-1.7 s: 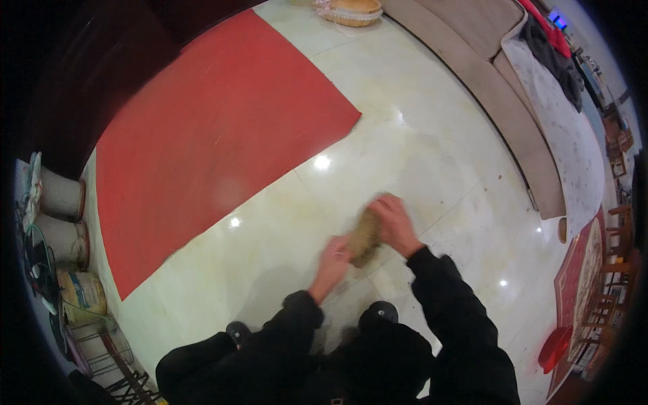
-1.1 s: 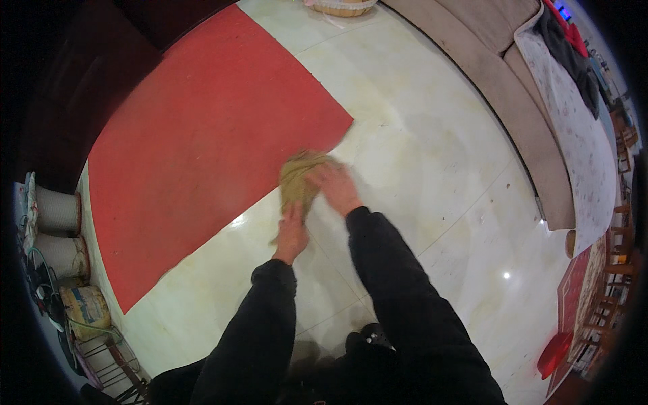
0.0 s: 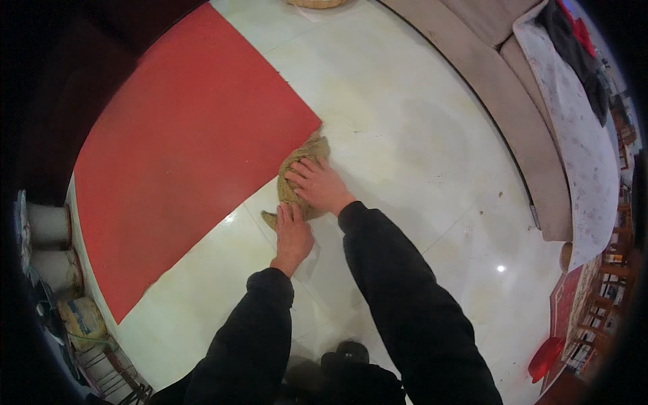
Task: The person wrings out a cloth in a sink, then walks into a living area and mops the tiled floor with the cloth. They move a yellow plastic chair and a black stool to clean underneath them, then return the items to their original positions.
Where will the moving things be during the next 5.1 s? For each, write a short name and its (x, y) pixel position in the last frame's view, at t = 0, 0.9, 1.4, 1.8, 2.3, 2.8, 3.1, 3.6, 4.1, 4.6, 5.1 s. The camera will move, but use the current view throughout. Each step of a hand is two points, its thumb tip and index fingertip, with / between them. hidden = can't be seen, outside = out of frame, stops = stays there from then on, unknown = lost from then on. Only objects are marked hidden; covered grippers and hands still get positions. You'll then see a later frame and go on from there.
olive-brown cleaning cloth: (298, 179) (441, 286) (363, 153) (459, 192) (442, 308) (373, 214) (385, 300) (316, 293) (303, 331) (276, 314) (284, 377)
left hand: (304, 226)/(292, 204) (420, 308)/(431, 299) (354, 212)/(357, 183) (420, 235)/(437, 215) (413, 327)/(426, 315) (331, 241)/(343, 227) (344, 311)/(351, 304) (279, 300)/(279, 290) (279, 352)/(283, 347) (258, 329)/(259, 314) (265, 381)/(264, 363)
right hand: (297, 188)/(289, 172) (447, 280)/(449, 269) (358, 164)/(358, 143) (458, 194)/(470, 178) (449, 311)/(459, 299) (388, 218)/(385, 202) (402, 303)/(394, 293) (357, 299)/(347, 290) (325, 338)/(313, 337) (311, 311)/(289, 301) (307, 359)/(288, 356)

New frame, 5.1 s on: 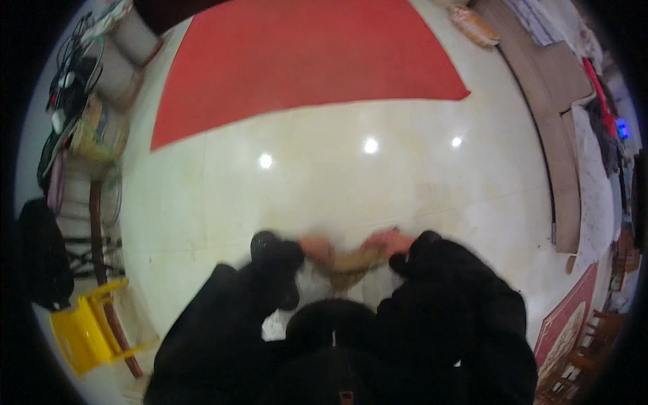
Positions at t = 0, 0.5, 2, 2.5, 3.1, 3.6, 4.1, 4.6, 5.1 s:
olive-brown cleaning cloth: (349, 264) (371, 140) (313, 144) (319, 140) (303, 175) (342, 230) (344, 218) (343, 218) (338, 160)
left hand: (329, 259)/(337, 240) (245, 336)/(229, 331) (272, 312)/(252, 307) (269, 307)/(255, 297) (221, 250)/(214, 225) (306, 246)/(310, 234) (294, 220)/(291, 215) (304, 218)/(303, 218) (306, 180)/(314, 166)
right hand: (385, 250)/(366, 242) (379, 126)/(365, 118) (332, 123)/(320, 121) (329, 120)/(322, 117) (326, 161)/(319, 151) (383, 220)/(366, 203) (381, 193)/(374, 188) (380, 197)/(372, 191) (375, 173)/(364, 159)

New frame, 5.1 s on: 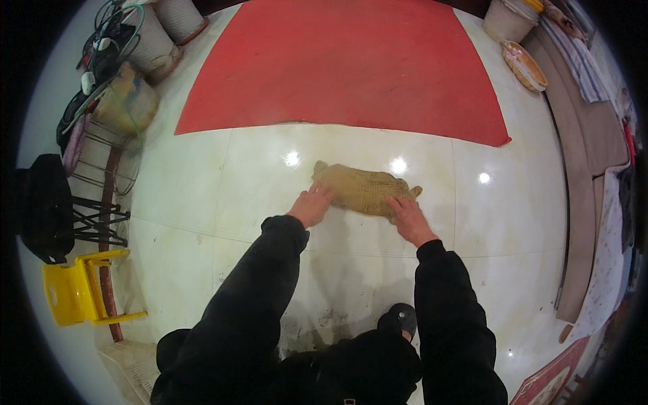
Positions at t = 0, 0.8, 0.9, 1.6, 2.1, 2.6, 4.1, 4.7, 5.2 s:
olive-brown cleaning cloth: (362, 189) (293, 294) (289, 291) (297, 219) (227, 289) (322, 203) (319, 315) (301, 247) (305, 315)
left hand: (325, 202)/(337, 190) (265, 294)/(279, 289) (261, 287)/(276, 282) (269, 228)/(279, 218) (206, 283)/(211, 276) (305, 215)/(313, 204) (291, 320)/(304, 317) (271, 246)/(284, 237) (278, 315)/(290, 310)
right hand: (397, 210)/(389, 194) (315, 304)/(305, 296) (315, 298)/(307, 290) (318, 248)/(309, 233) (250, 294)/(242, 286) (342, 238)/(338, 217) (347, 320)/(336, 313) (330, 261)/(320, 249) (332, 318)/(322, 314)

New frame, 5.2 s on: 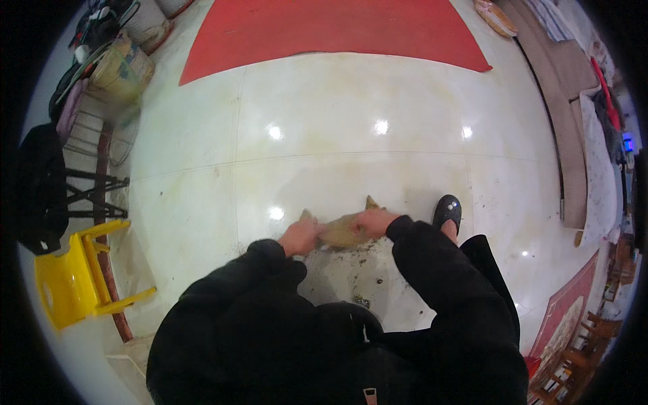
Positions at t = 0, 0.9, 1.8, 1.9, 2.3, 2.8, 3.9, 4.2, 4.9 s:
olive-brown cleaning cloth: (341, 232) (351, 208) (259, 186) (250, 196) (262, 167) (261, 176) (267, 143) (194, 204) (300, 140)
left hand: (313, 237)/(326, 228) (319, 213)/(317, 207) (220, 205)/(227, 195) (213, 215)/(220, 207) (237, 180)/(245, 163) (241, 198)/(249, 187) (246, 157)/(256, 148) (178, 231)/(184, 217) (281, 152)/(286, 145)
right hand: (369, 231)/(358, 230) (385, 207)/(371, 195) (305, 180)/(274, 161) (290, 187)/(262, 173) (299, 160)/(274, 152) (293, 198)/(276, 187) (289, 172)/(279, 153) (219, 225)/(207, 214) (316, 183)/(318, 159)

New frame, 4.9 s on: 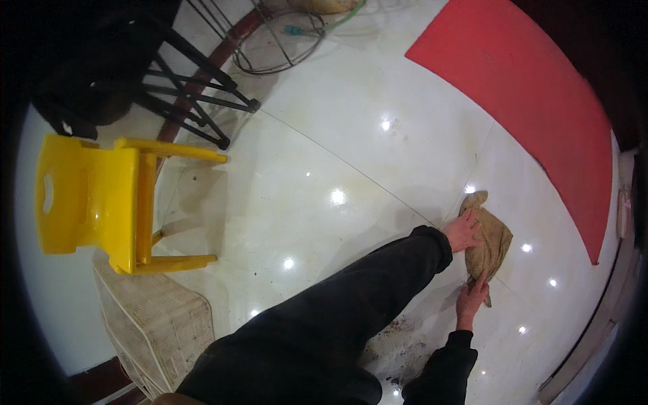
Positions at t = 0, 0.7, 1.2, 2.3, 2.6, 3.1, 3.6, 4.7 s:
olive-brown cleaning cloth: (488, 243) (321, 141) (257, 253) (276, 279) (252, 213) (224, 184) (208, 167) (219, 196)
left hand: (469, 241)/(475, 237) (300, 157)/(307, 140) (239, 256)/(243, 242) (261, 281)/(260, 273) (234, 212)/(234, 201) (225, 188)/(216, 177) (203, 160)/(199, 152) (211, 188)/(201, 183)
right hand: (468, 285)/(485, 268) (336, 202)/(331, 177) (281, 280)/(270, 269) (298, 293)/(289, 286) (275, 260)/(264, 242) (300, 245)/(290, 219) (307, 248)/(289, 222) (324, 250)/(320, 234)

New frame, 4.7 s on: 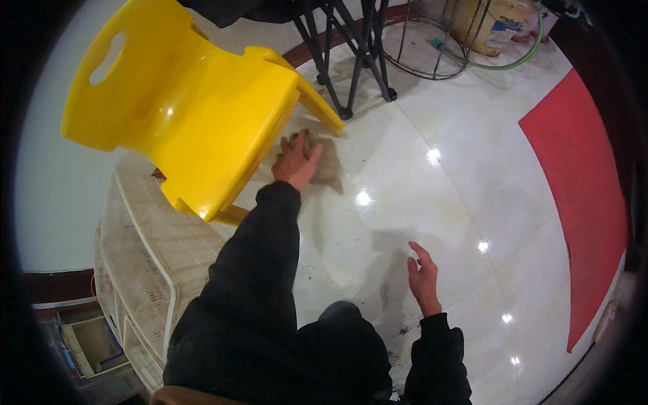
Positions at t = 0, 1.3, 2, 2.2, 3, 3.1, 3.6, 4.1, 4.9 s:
olive-brown cleaning cloth: (319, 162) (344, 197) (443, 189) (434, 281) (408, 311) (408, 316) (360, 249) (398, 283) (302, 181)
left hand: (318, 151)/(301, 140) (339, 228)/(342, 212) (431, 210)/(443, 202) (410, 289)/(423, 288) (389, 306)/(400, 303) (396, 314)/(410, 309) (357, 252)/(358, 239) (376, 286)/(388, 248) (187, 156)/(190, 147)
right hand: (411, 259)/(412, 243) (365, 370)/(364, 362) (360, 359)/(357, 348) (394, 361)/(391, 348) (447, 378)/(448, 368) (447, 386)/(448, 376) (434, 385)/(435, 372) (401, 288)/(414, 251) (297, 144)/(289, 149)

